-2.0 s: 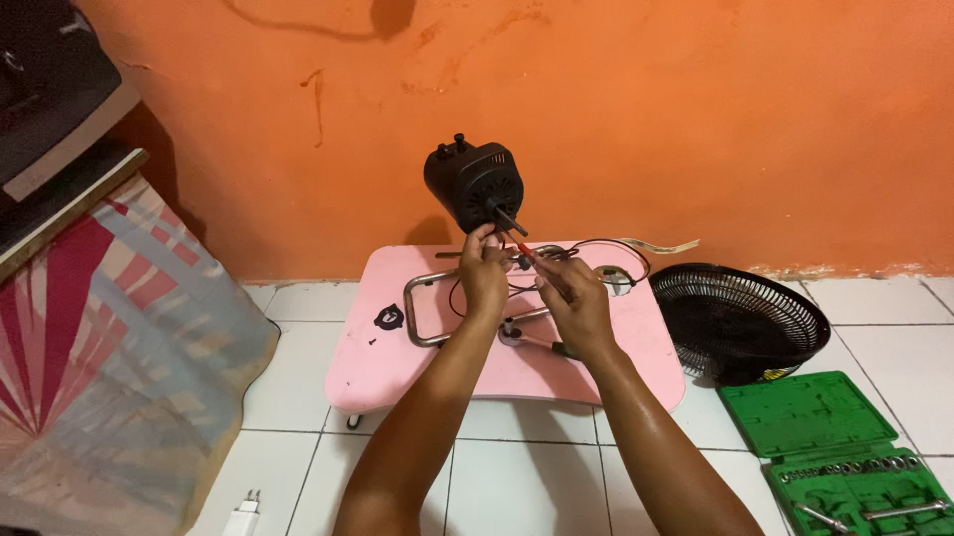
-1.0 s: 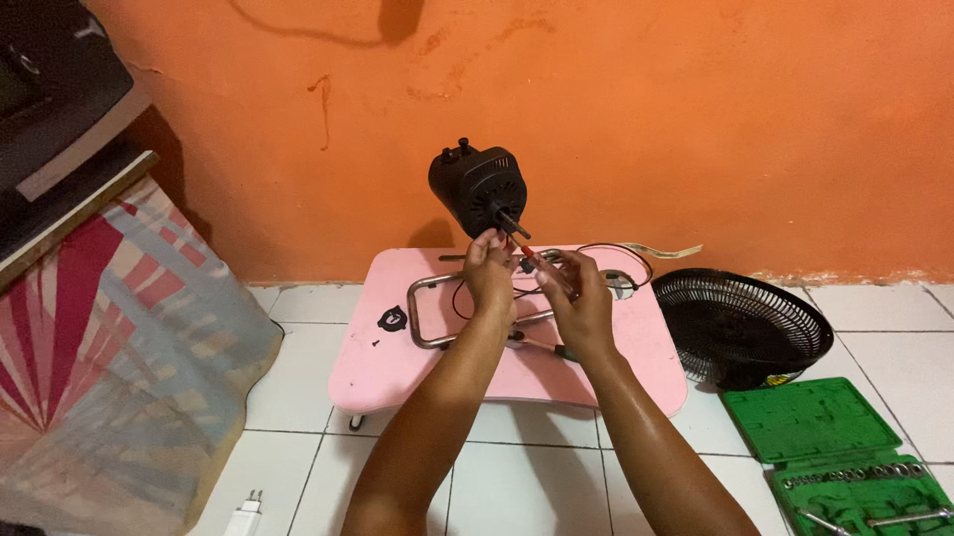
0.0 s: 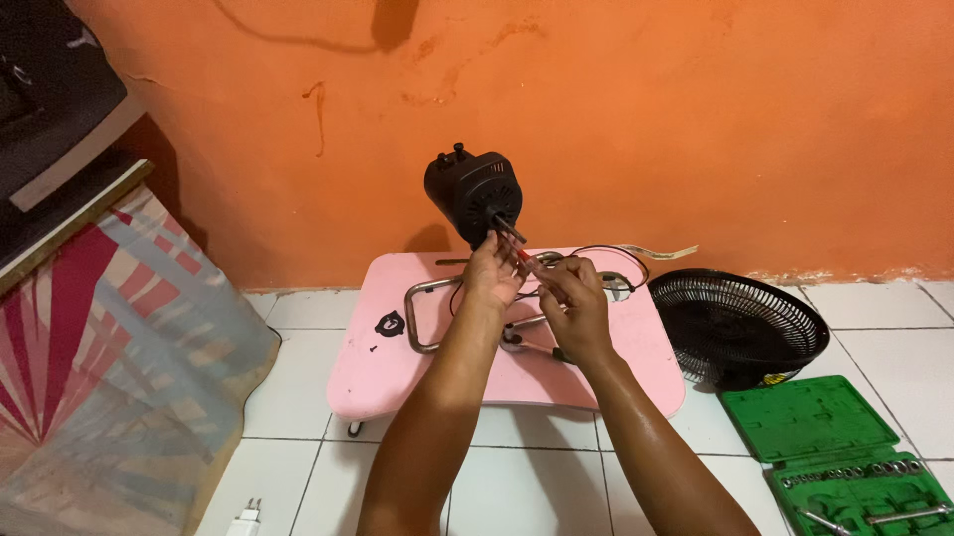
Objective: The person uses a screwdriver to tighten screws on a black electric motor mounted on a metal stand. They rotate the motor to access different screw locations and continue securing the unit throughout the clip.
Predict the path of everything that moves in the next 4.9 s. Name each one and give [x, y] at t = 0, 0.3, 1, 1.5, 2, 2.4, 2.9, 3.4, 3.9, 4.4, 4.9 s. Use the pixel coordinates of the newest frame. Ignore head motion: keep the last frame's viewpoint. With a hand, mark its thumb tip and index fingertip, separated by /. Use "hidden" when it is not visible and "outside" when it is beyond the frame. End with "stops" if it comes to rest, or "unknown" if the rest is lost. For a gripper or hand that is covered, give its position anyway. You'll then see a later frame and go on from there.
right hand: [544, 290]/[537, 270] [555, 274]/[556, 253] [552, 273]/[548, 276] [542, 275]/[541, 273] [541, 274]/[539, 274] [544, 274]/[556, 267] [545, 276]/[565, 271] [539, 279]/[552, 265] [540, 283]/[539, 266] [538, 293]/[535, 273] [541, 289]/[546, 270]

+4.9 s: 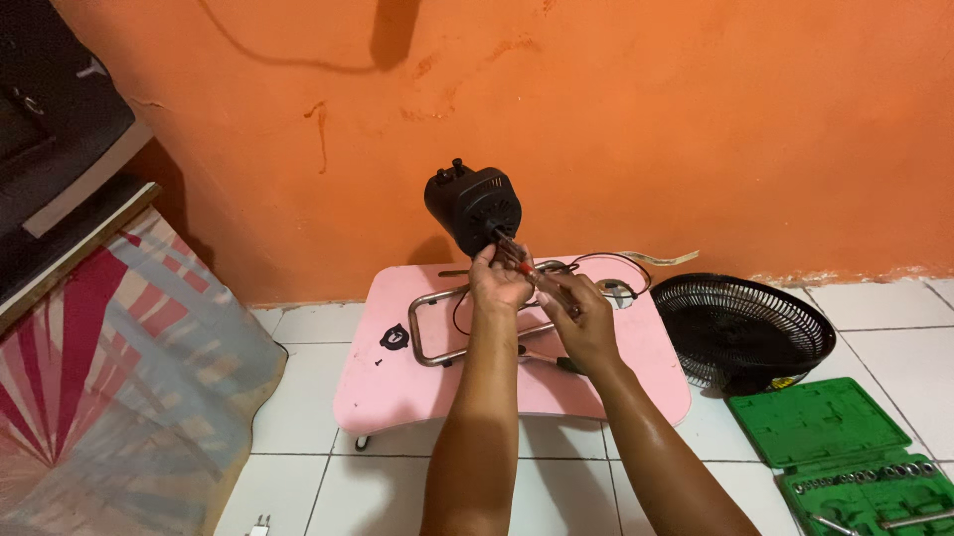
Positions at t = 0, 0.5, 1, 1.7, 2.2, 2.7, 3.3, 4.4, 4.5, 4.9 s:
red and clear screwdriver: [528, 271] [531, 268] [531, 273] [533, 269] [528, 296] [473, 313] [457, 316] [478, 312] [494, 307] [550, 302]
left hand: [490, 247]/[504, 239] [489, 247]/[504, 235] [491, 245]/[505, 237] [493, 245]/[507, 237] [476, 267]/[486, 272] [394, 318]/[390, 321] [387, 334]/[389, 330] [399, 324]/[400, 321] [408, 316]/[405, 310] [465, 297]/[457, 282]
right hand: [542, 298]/[547, 280] [550, 279]/[552, 282] [547, 291]/[556, 278] [557, 283]/[560, 279] [555, 291]/[556, 296] [491, 309]/[492, 317] [465, 318]/[476, 317] [505, 326]/[498, 308] [519, 319]/[515, 307] [573, 306]/[571, 298]

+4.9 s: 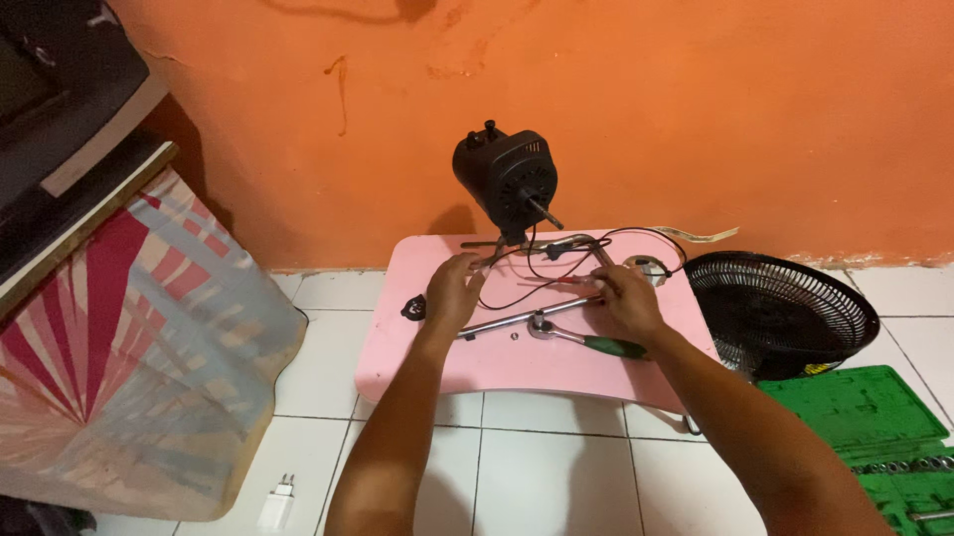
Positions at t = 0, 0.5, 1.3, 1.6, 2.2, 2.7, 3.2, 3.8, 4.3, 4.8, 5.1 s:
red and clear screwdriver: [574, 280] [604, 286] [603, 286] [603, 284] [558, 286] [589, 274] [639, 284] [582, 341] [614, 314] [675, 287] [669, 287]
green-handled ratchet wrench: [590, 341] [590, 341] [590, 341] [590, 341] [590, 341] [590, 341] [590, 341] [585, 341] [624, 312] [694, 295] [691, 294]
left hand: [487, 273]/[479, 258] [530, 238]/[512, 228] [512, 283]/[500, 264] [513, 341]/[512, 338] [429, 297]/[433, 289] [420, 306]/[418, 302] [530, 270]/[496, 235] [533, 230]/[498, 222] [505, 218]/[493, 212] [512, 231]/[513, 222] [508, 233]/[513, 225]
right hand: [599, 285]/[596, 276] [624, 290]/[622, 287] [620, 297]/[621, 292] [621, 299]/[619, 283] [578, 291]/[578, 280] [610, 291]/[612, 275] [637, 299]/[640, 304] [591, 355]/[588, 341] [615, 331]/[623, 326] [680, 305]/[691, 305] [673, 303]/[684, 304]

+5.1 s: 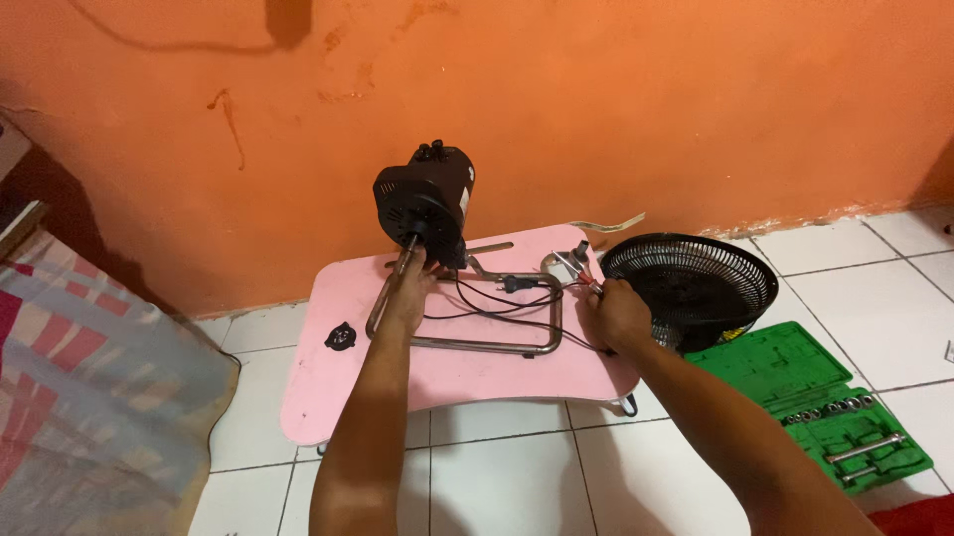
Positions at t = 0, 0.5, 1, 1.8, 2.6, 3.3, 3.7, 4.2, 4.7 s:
black fan motor on metal stand: [425, 204] [428, 206] [425, 208] [429, 209] [429, 209] [429, 205] [421, 209] [422, 200] [373, 180]
red and clear screwdriver: [587, 280] [583, 283] [573, 282] [563, 289] [560, 288] [564, 287] [573, 284] [581, 271] [576, 235]
green-handled ratchet wrench: [593, 287] [590, 289] [579, 289] [569, 292] [567, 291] [569, 289] [577, 287] [581, 271] [564, 255]
left hand: [422, 249]/[430, 239] [367, 210]/[361, 184] [409, 210]/[389, 199] [413, 213]/[395, 200] [407, 211]/[405, 202] [400, 261]/[428, 255] [455, 273]/[449, 259] [465, 248]/[462, 244] [433, 226]/[443, 221]
right hand: [592, 296]/[603, 295] [584, 300]/[598, 300] [574, 296]/[586, 296] [568, 300]/[579, 300] [561, 300]/[575, 300] [564, 299]/[577, 297] [572, 296]/[585, 300] [568, 274]/[580, 280] [551, 259]/[560, 272]

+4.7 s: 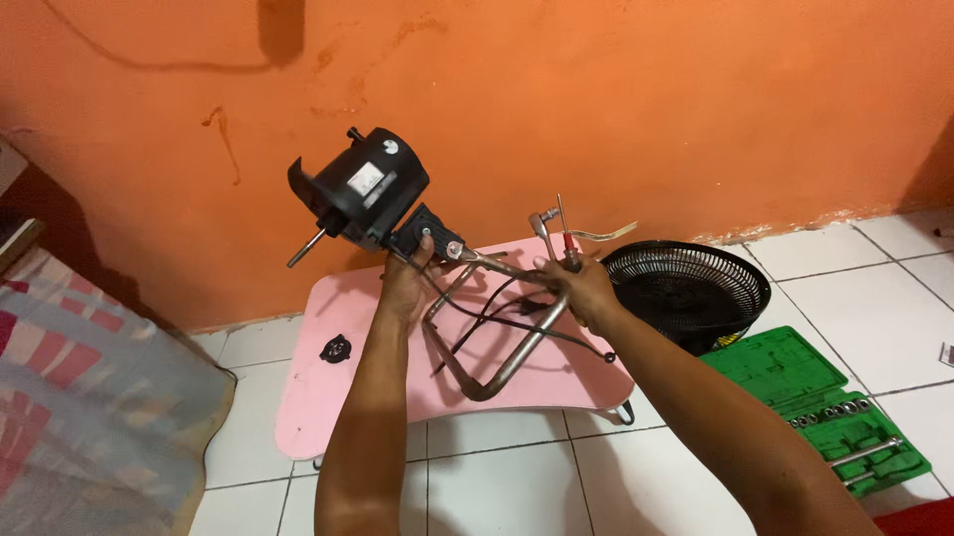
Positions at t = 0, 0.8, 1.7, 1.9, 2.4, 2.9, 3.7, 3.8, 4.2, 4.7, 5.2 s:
black fan motor on metal stand: [367, 194] [390, 206] [411, 218] [401, 220] [397, 219] [424, 235] [407, 233] [406, 232] [403, 242] [406, 244] [433, 235]
red and clear screwdriver: [569, 244] [565, 284] [559, 272] [555, 274] [580, 248] [517, 254] [540, 250] [542, 257] [540, 272] [515, 303] [530, 282]
green-handled ratchet wrench: [558, 264] [565, 289] [552, 281] [550, 288] [566, 281] [513, 286] [541, 291] [542, 298] [541, 309] [531, 326] [532, 316]
left hand: [427, 238]/[438, 233] [455, 260]/[456, 257] [459, 268]/[454, 266] [449, 265]/[439, 268] [445, 271]/[440, 274] [453, 284]/[450, 289] [450, 279]/[441, 279] [452, 279]/[442, 278] [448, 287]/[446, 286] [437, 311]/[431, 280] [426, 306]/[403, 273]
right hand: [545, 268]/[554, 280] [556, 299]/[569, 300] [549, 292]/[551, 304] [552, 293]/[557, 304] [565, 263]/[558, 272] [508, 271]/[500, 280] [533, 273]/[526, 273] [535, 286]/[530, 286] [528, 296]/[526, 301] [524, 325]/[527, 325] [532, 302]/[540, 300]

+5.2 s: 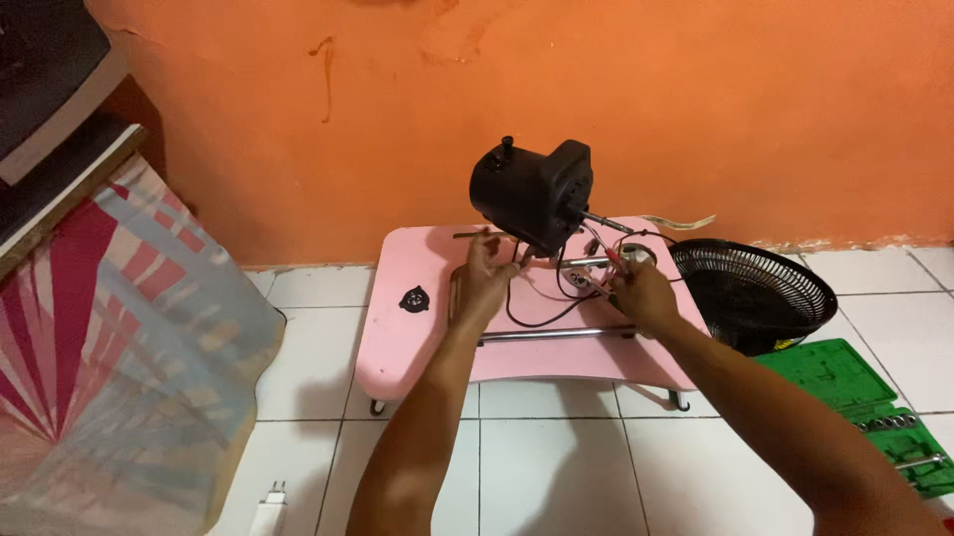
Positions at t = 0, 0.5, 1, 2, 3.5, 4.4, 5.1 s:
black fan motor on metal stand: [531, 197] [524, 203] [523, 201] [527, 225] [502, 202] stops
red and clear screwdriver: [613, 258] [613, 278] [617, 290] [645, 268] [632, 297] [552, 289] [552, 296]
green-handled ratchet wrench: [610, 292] [602, 302] [606, 297] [630, 265] [636, 295] stops
left hand: [513, 267]/[491, 231] [497, 218]/[507, 207] [525, 240]/[526, 244] [545, 257]/[535, 225] [497, 262]/[480, 258] [500, 252]/[497, 256] [498, 253]/[501, 258]
right hand: [613, 278]/[618, 278] [601, 302]/[608, 297] [608, 319]/[632, 308] [627, 283]/[635, 284] [632, 307]/[644, 297] [557, 299]/[565, 302] [560, 305]/[560, 309]

